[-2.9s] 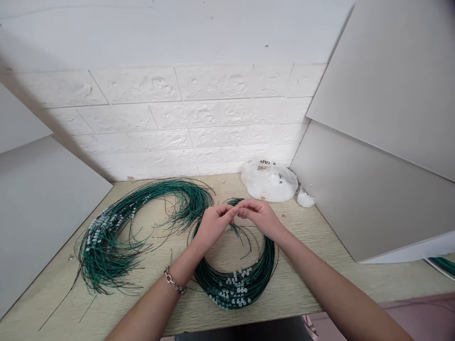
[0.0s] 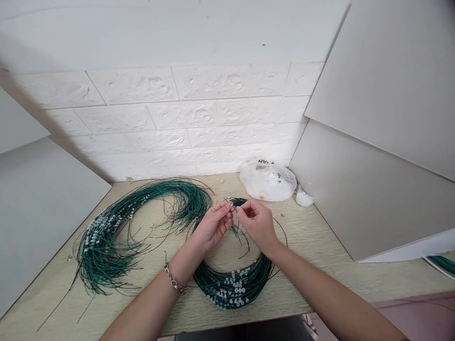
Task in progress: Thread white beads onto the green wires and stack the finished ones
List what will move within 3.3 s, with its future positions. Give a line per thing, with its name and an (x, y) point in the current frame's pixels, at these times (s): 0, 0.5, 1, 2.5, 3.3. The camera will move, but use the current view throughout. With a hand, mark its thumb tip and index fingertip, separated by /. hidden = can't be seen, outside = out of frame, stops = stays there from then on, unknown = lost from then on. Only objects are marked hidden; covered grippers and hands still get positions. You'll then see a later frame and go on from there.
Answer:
right hand: (240, 209)/(242, 216) (239, 211)/(240, 219) (239, 211)/(242, 218) (235, 209)/(235, 212) (233, 205)/(234, 209)

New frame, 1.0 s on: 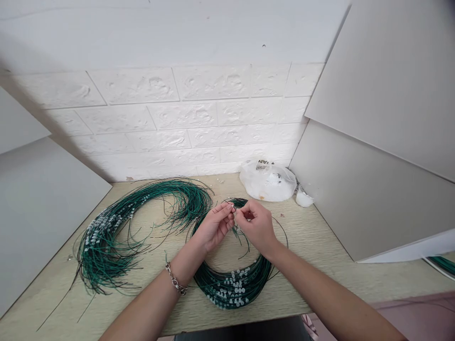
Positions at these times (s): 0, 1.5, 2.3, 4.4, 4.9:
green wire strand with white beads: (235, 209) (231, 207) (233, 207) (242, 217) (242, 218)
right hand: (239, 212)/(241, 219) (235, 209)/(235, 212) (233, 206)/(234, 209) (242, 203)/(244, 206) (242, 202)/(244, 205)

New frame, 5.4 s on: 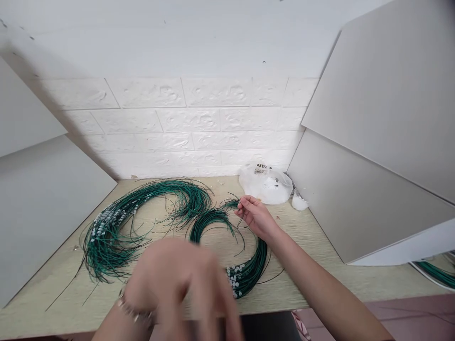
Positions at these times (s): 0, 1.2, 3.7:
green wire strand with white beads: (240, 212) (228, 208) (227, 195)
left hand: (236, 282)/(231, 280) (218, 193)/(221, 198) (151, 174)/(150, 175)
right hand: (243, 200)/(243, 202) (231, 213)/(228, 214) (248, 196)/(243, 203)

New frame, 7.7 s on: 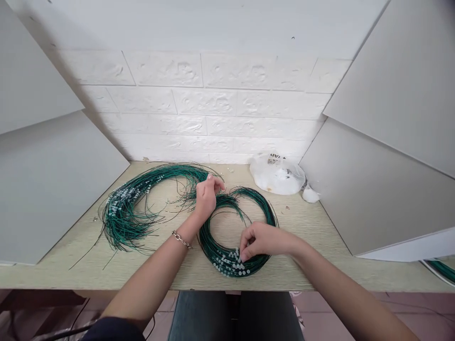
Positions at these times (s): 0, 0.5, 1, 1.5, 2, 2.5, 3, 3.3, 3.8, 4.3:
green wire strand with white beads: (238, 216) (240, 189) (246, 197) (243, 197) (247, 194) (252, 198) (238, 188) (233, 188) (256, 214) (256, 214)
left hand: (211, 174)/(224, 191) (209, 175)/(219, 191) (237, 186)/(241, 196) (232, 183)/(234, 193) (232, 198)/(227, 207) (252, 201)/(253, 205) (238, 187)/(233, 201) (234, 185)/(232, 199) (260, 220)/(252, 228) (258, 223)/(251, 228)
right hand: (242, 262)/(242, 259) (252, 193)/(253, 199) (249, 202)/(253, 205) (246, 205)/(249, 206) (251, 200)/(252, 200) (254, 197)/(254, 200) (245, 207)/(249, 212) (241, 220)/(246, 225) (250, 200)/(248, 210) (260, 185)/(258, 188)

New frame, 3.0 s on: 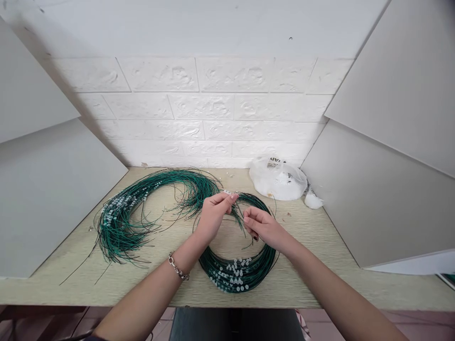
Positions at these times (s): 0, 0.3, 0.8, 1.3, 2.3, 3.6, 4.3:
green wire strand with white beads: (235, 197) (230, 197) (255, 224) (255, 224) (231, 198) (242, 204) (237, 210)
left hand: (235, 196)/(231, 211) (231, 194)/(229, 208) (259, 231)/(250, 239) (257, 233)/(250, 239) (235, 198)/(232, 207) (245, 209)/(241, 216) (240, 205)/(237, 209)
right hand: (243, 217)/(247, 222) (238, 232)/(245, 236) (248, 209)/(246, 219) (258, 194)/(256, 197) (232, 213)/(231, 215) (244, 202)/(239, 202) (234, 214)/(235, 221)

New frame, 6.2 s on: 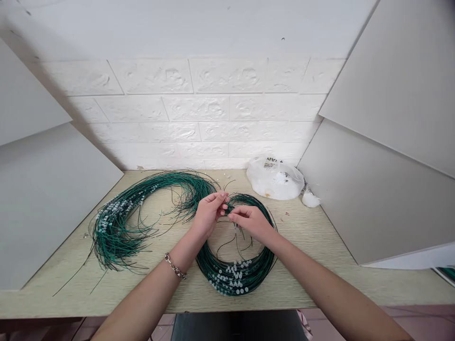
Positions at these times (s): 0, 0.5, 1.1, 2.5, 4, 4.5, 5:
green wire strand with white beads: (229, 213) (232, 219) (228, 213) (228, 206) (243, 229) stops
left hand: (227, 193)/(228, 196) (223, 193)/(224, 196) (230, 197)/(232, 200) (206, 182)/(207, 182) (225, 198)/(225, 199) (224, 198)/(227, 198) (224, 194)/(229, 198)
right hand: (229, 216)/(229, 221) (233, 208)/(232, 215) (231, 216)/(228, 220) (230, 211)/(232, 211) (271, 182)/(267, 187) (275, 184)/(273, 185) (282, 171)/(280, 173)

